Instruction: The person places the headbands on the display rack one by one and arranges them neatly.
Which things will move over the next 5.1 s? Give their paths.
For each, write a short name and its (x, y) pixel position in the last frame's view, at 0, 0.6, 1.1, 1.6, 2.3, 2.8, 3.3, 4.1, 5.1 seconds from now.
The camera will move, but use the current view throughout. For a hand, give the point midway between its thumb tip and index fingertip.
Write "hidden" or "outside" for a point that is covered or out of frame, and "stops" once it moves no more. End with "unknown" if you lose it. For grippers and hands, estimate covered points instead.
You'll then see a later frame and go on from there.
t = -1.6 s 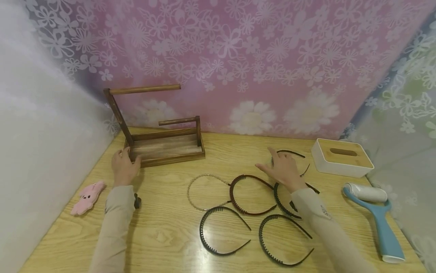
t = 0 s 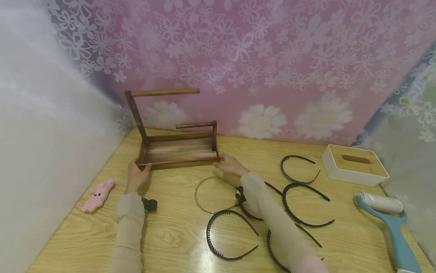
wooden display rack: (180, 146) (204, 148) (228, 150) (239, 153) (243, 154) stops
blue patterned headband: (298, 170) (298, 170) (298, 170) (298, 170) (298, 170) (298, 170) (298, 170) (299, 162) (300, 135)
left hand: (148, 161) (172, 161) (194, 161) (203, 162) (207, 163) stops
right hand: (221, 158) (246, 164) (272, 168) (283, 171) (288, 173) (293, 176) (292, 177) (298, 168) (309, 129)

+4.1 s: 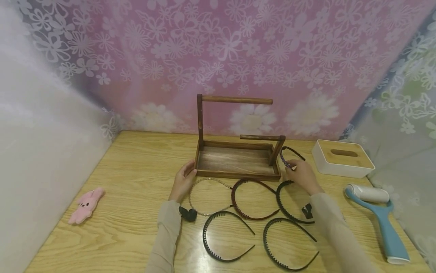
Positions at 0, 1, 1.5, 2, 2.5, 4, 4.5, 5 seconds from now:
blue patterned headband: (292, 159) (292, 133) (274, 114) (238, 108) (208, 110) stops
right hand: (290, 165) (300, 127) (277, 105) (243, 101) (212, 101) (262, 170) (290, 198) (287, 210)

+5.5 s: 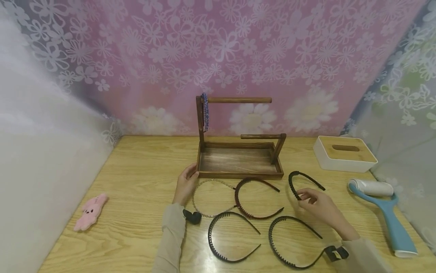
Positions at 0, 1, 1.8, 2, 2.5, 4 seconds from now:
black toothed headband: (307, 189) (304, 161) (281, 120) (273, 116) (241, 116) (210, 113)
right hand: (300, 197) (320, 154) (293, 111) (283, 107) (251, 108) (223, 129)

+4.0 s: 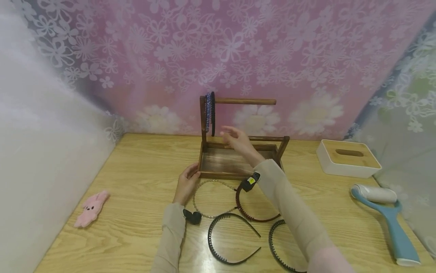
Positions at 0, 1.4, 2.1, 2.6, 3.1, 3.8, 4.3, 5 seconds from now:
dark red headband: (258, 201) (258, 199) (260, 201) (262, 201) (276, 193) (297, 178) (299, 155) (283, 129)
right hand: (226, 130) (249, 214) (254, 217) (261, 213) (277, 197) (305, 180) (309, 157) (291, 132)

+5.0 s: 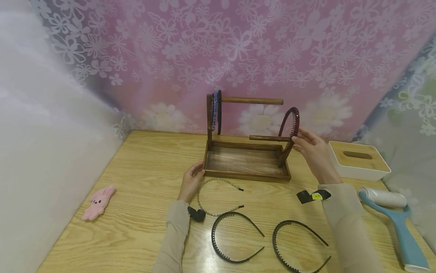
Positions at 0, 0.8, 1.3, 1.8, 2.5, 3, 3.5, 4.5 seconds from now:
dark red headband: (290, 129) (265, 118) (236, 114) (224, 110) stops
right hand: (298, 132) (268, 119) (243, 116) (229, 112) (231, 126) (243, 150) (260, 179) (288, 248)

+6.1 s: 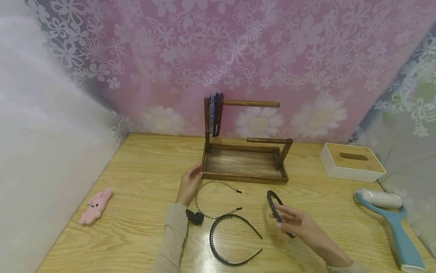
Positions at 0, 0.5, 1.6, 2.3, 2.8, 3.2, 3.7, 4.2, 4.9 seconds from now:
black toothed headband: (280, 213) (278, 202) (284, 174) (299, 137) (289, 122) (281, 109) (254, 110) (231, 114) (223, 113)
right hand: (280, 211) (289, 198) (294, 174) (304, 139) (296, 120) (284, 107) (259, 108) (236, 115) (228, 119)

